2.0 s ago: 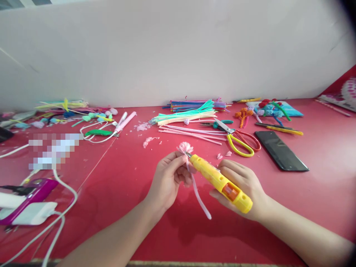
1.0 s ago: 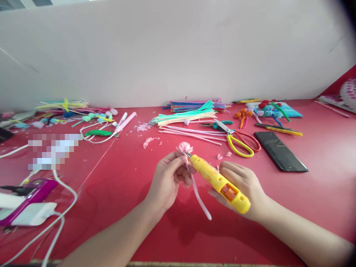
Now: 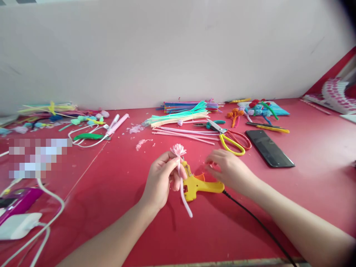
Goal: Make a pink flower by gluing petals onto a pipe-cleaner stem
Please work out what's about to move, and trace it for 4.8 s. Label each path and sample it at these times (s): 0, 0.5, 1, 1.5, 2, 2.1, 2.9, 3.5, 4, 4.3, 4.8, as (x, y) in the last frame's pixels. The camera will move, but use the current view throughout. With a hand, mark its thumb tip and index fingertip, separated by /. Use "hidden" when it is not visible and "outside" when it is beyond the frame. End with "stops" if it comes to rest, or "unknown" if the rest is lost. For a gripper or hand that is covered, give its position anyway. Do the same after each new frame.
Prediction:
pink pipe-cleaner flower with stem: (179, 154) (185, 158) (192, 164) (195, 168) (196, 167) (196, 167) (197, 167) (191, 175) (193, 177) stops
small pink petal: (212, 156) (213, 155) (207, 158) (200, 168) hidden hidden hidden hidden hidden hidden hidden
left hand: (180, 159)/(181, 165) (186, 164)/(186, 171) (193, 168)/(192, 176) (197, 171)/(199, 179) (197, 173)/(198, 180) (197, 173)/(197, 181) (198, 173)/(197, 180) (188, 178)/(193, 177) (189, 180)/(197, 177) (189, 181)/(198, 178) (190, 181)/(199, 179)
right hand: (209, 168)/(207, 167) (214, 154)/(211, 156) (214, 162)/(210, 163) (205, 167)/(200, 170) (205, 169)/(202, 170) (206, 170)/(203, 170) (205, 169)/(205, 171) (203, 182)/(201, 182) (200, 186)/(200, 185) stops

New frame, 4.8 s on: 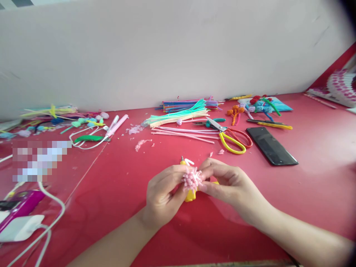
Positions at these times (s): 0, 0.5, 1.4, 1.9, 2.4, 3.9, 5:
pink pipe-cleaner flower with stem: (192, 179) (192, 179) (184, 167) (192, 169) (194, 169) (174, 152) (177, 153)
yellow hot glue gun: (195, 191) (195, 191) (195, 191) (195, 191) (195, 191) (213, 181) (207, 180)
left hand: (188, 182)/(197, 181) (188, 182)/(196, 181) (181, 172)/(183, 173) (193, 173)/(194, 182) (196, 174)/(196, 184) (176, 158)/(175, 162) (179, 159)/(178, 161)
right hand: (199, 186)/(198, 187) (198, 187)/(198, 187) (205, 177)/(206, 177) (203, 173)/(198, 167) (204, 172)/(201, 172) (205, 191)/(211, 187) (203, 186)/(216, 189)

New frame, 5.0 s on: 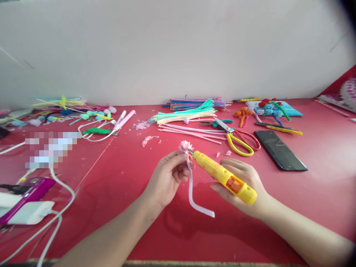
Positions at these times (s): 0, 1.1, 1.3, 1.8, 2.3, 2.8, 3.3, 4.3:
pink pipe-cleaner flower with stem: (186, 150) (182, 148) (186, 151) (192, 156) (204, 166) stops
yellow hot glue gun: (224, 177) (201, 182) (209, 183) stops
small pink petal: (218, 154) (218, 154) (218, 154) (219, 152) (213, 160) (210, 163) hidden hidden
left hand: (188, 156)/(187, 158) (182, 152)/(185, 157) (187, 156)/(189, 162) (193, 161)/(194, 168) (203, 172)/(204, 180) stops
right hand: (212, 184)/(225, 187) (207, 186)/(202, 175) (219, 157)/(215, 159) (220, 151)/(219, 155) (214, 162)/(212, 167) (212, 164)/(210, 168) (215, 169)/(211, 169) (215, 168)/(212, 169)

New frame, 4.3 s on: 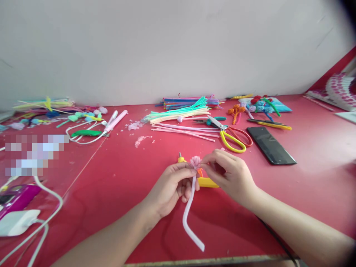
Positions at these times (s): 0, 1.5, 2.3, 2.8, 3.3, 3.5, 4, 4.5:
pink pipe-cleaner flower with stem: (195, 165) (192, 169) (192, 171) (191, 169) (182, 151) (183, 150) (181, 149) (179, 149)
yellow hot glue gun: (203, 182) (203, 182) (203, 182) (203, 182) (195, 182) (197, 175) (225, 163) (217, 176)
left hand: (195, 171)/(196, 179) (185, 174)/(194, 175) (187, 176)/(196, 176) (189, 173)/(193, 177) (185, 158)/(187, 164) (185, 157)/(184, 165) (181, 155)/(183, 160) (181, 155)/(182, 158)
right hand: (208, 166)/(204, 167) (202, 177)/(201, 176) (203, 177)/(203, 181) (206, 175)/(204, 178) (204, 187)/(196, 178) (210, 181)/(201, 171) (211, 172)/(215, 171) (207, 182)/(217, 184)

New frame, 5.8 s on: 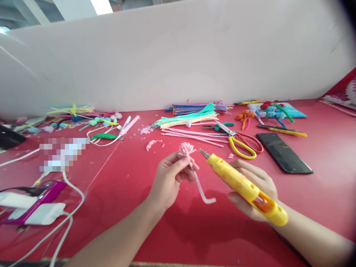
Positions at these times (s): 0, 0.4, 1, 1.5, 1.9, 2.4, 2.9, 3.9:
pink pipe-cleaner flower with stem: (187, 152) (189, 153) (190, 153) (190, 153) (189, 152) (180, 149) (187, 153) (202, 166)
yellow hot glue gun: (243, 185) (228, 183) (226, 183) (226, 183) (225, 181) (212, 171) (214, 184) (214, 184)
small pink petal: (231, 156) (231, 156) (231, 156) (231, 156) (231, 156) (231, 156) (232, 156) (217, 167)
left hand: (189, 159)/(192, 164) (191, 159)/(190, 164) (191, 160)/(191, 163) (192, 160)/(192, 163) (191, 160)/(191, 162) (182, 155)/(183, 160) (188, 159)/(190, 165) (202, 171)/(204, 180)
right hand: (228, 193)/(232, 190) (218, 188)/(227, 192) (217, 186)/(228, 191) (215, 188)/(227, 192) (216, 185)/(227, 191) (212, 182)/(216, 179) (232, 157)/(230, 159) (225, 170)/(220, 168)

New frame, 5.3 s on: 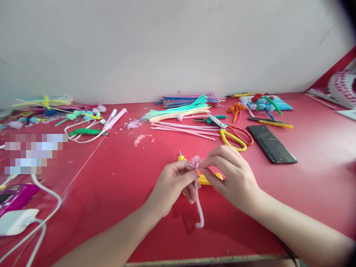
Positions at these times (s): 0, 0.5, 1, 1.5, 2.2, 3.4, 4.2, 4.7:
pink pipe-cleaner flower with stem: (196, 165) (195, 164) (195, 164) (195, 164) (197, 164) (192, 171) stops
left hand: (199, 172)/(200, 179) (198, 170)/(199, 180) (196, 169)/(197, 179) (198, 171)/(199, 180) (197, 172)/(197, 180) (187, 176)/(194, 178) stops
right hand: (206, 167)/(204, 170) (206, 168)/(203, 170) (205, 169)/(203, 170) (206, 166)/(204, 170) (210, 172)/(210, 173) (201, 184)/(199, 182) (201, 182)/(200, 185) (200, 181)/(199, 184)

